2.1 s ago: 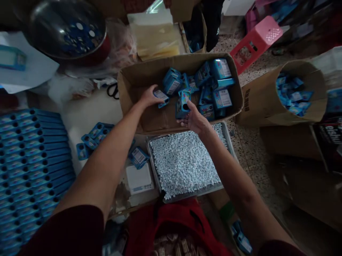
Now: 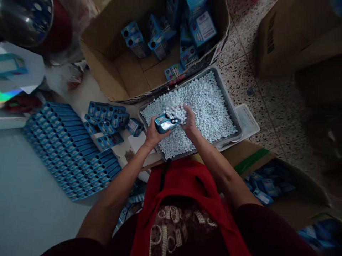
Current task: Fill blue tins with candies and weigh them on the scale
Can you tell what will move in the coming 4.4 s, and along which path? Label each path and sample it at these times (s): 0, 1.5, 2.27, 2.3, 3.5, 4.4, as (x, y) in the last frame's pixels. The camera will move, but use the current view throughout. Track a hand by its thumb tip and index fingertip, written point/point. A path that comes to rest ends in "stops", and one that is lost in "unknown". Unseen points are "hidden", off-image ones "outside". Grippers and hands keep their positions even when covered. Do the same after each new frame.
pair of blue candy tins: (166, 124) (155, 130) (166, 121) (165, 122) (159, 123) (164, 121)
left hand: (171, 132)/(161, 119) (162, 136)/(148, 125) (171, 127)/(164, 114) (172, 127)/(163, 114) (166, 129)/(155, 116) (167, 128)/(158, 116)
right hand: (181, 103)/(175, 108) (153, 114)/(153, 112) (184, 95)/(175, 103) (186, 94)/(176, 101) (177, 131)/(178, 122) (171, 108)/(164, 118)

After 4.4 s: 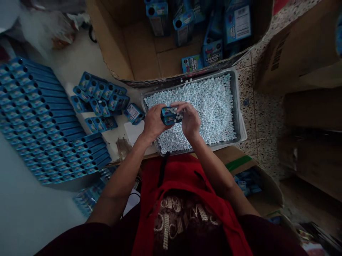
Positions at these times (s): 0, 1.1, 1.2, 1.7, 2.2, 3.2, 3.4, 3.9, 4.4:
pair of blue candy tins: (170, 115) (47, 81) (40, 64) (69, 71) stops
pair of blue candy tins: (157, 16) (157, 16) (157, 16) (157, 16) (158, 9) (162, 76) (171, 101) (158, 114) (177, 113)
pair of blue candy tins: (183, 28) (183, 28) (183, 28) (178, 33) (164, 33) (156, 13) stops
left hand: (172, 123)/(166, 108) (81, 90)/(32, 73) (73, 74)/(24, 59) (85, 85)/(53, 62) unknown
right hand: (190, 104)/(177, 113) (197, 79)/(200, 81) (190, 52)/(194, 53) (183, 37)/(179, 28) (158, 30)/outside (164, 46)/(167, 73) (180, 80)/(176, 103) (173, 106)/(170, 98) unknown

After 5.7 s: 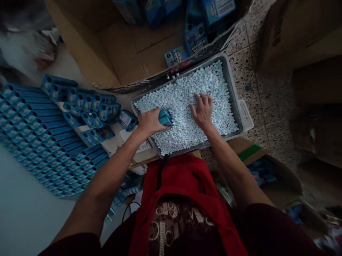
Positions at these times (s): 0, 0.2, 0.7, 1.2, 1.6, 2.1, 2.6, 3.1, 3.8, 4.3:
pair of blue candy tins: (165, 117) (178, 110) (167, 118) (166, 116) (154, 119) (167, 113) (170, 120) (161, 120) (166, 117) (166, 115)
left hand: (166, 126)/(160, 116) (178, 120)/(173, 107) (177, 127)/(162, 110) (177, 124)/(162, 109) (162, 127)/(148, 114) (168, 123)/(162, 111) (178, 129)/(167, 112) (169, 128)/(156, 114) (172, 127)/(158, 113) (169, 131)/(155, 107)
right hand: (190, 105)/(194, 95) (187, 103)/(185, 99) (199, 87)/(182, 95) (177, 99)/(171, 111) (172, 136)/(175, 123) (180, 103)/(177, 101) (205, 88)/(198, 92) (188, 89)/(188, 93) (158, 98)/(162, 109) (167, 127)/(165, 100)

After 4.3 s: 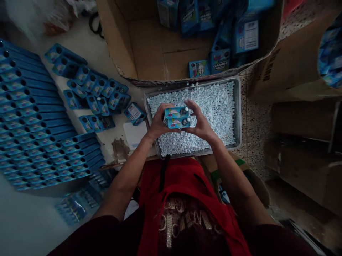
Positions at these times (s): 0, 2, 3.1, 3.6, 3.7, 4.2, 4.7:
pair of blue candy tins: (177, 117) (89, 49) stops
pair of blue candy tins: (168, 12) hidden (150, 105) (164, 116) (174, 116) (177, 118) (173, 120)
right hand: (181, 128)/(184, 104) (196, 66)/(192, 53) (175, 104)/(171, 103) (180, 114)/(178, 108) (184, 110)/(182, 107) (213, 100)/(201, 104) (208, 108)/(190, 110)

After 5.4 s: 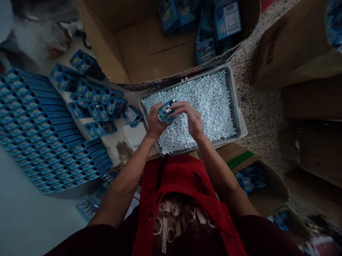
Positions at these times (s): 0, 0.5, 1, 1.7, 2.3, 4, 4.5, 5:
pair of blue candy tins: (166, 112) (164, 115) (168, 113) (171, 115) (169, 115) hidden (60, 101) (60, 101)
left hand: (176, 118)/(165, 106) (162, 124)/(161, 112) (171, 121)/(168, 106) (176, 122)/(168, 108) (174, 126)/(165, 108) unknown
right hand: (191, 109)/(176, 115) (184, 96)/(188, 90) unknown

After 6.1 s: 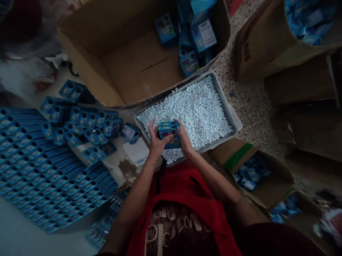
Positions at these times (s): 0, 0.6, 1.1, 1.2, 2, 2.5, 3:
pair of blue candy tins: (169, 134) (141, 134) (161, 135) (163, 132) (164, 132) (161, 131) (155, 124)
left hand: (175, 135)/(157, 121) (151, 141)/(135, 131) (162, 142)/(153, 130) (166, 138)/(158, 129) (175, 138)/(160, 126) (169, 138)/(158, 126) (158, 131)/(153, 120)
right hand: (176, 126)/(172, 119) (152, 125)/(149, 124) (173, 120)/(172, 116) (174, 118)/(172, 117) (187, 111)/(177, 116) (174, 116)/(165, 124) (203, 123)/(208, 113)

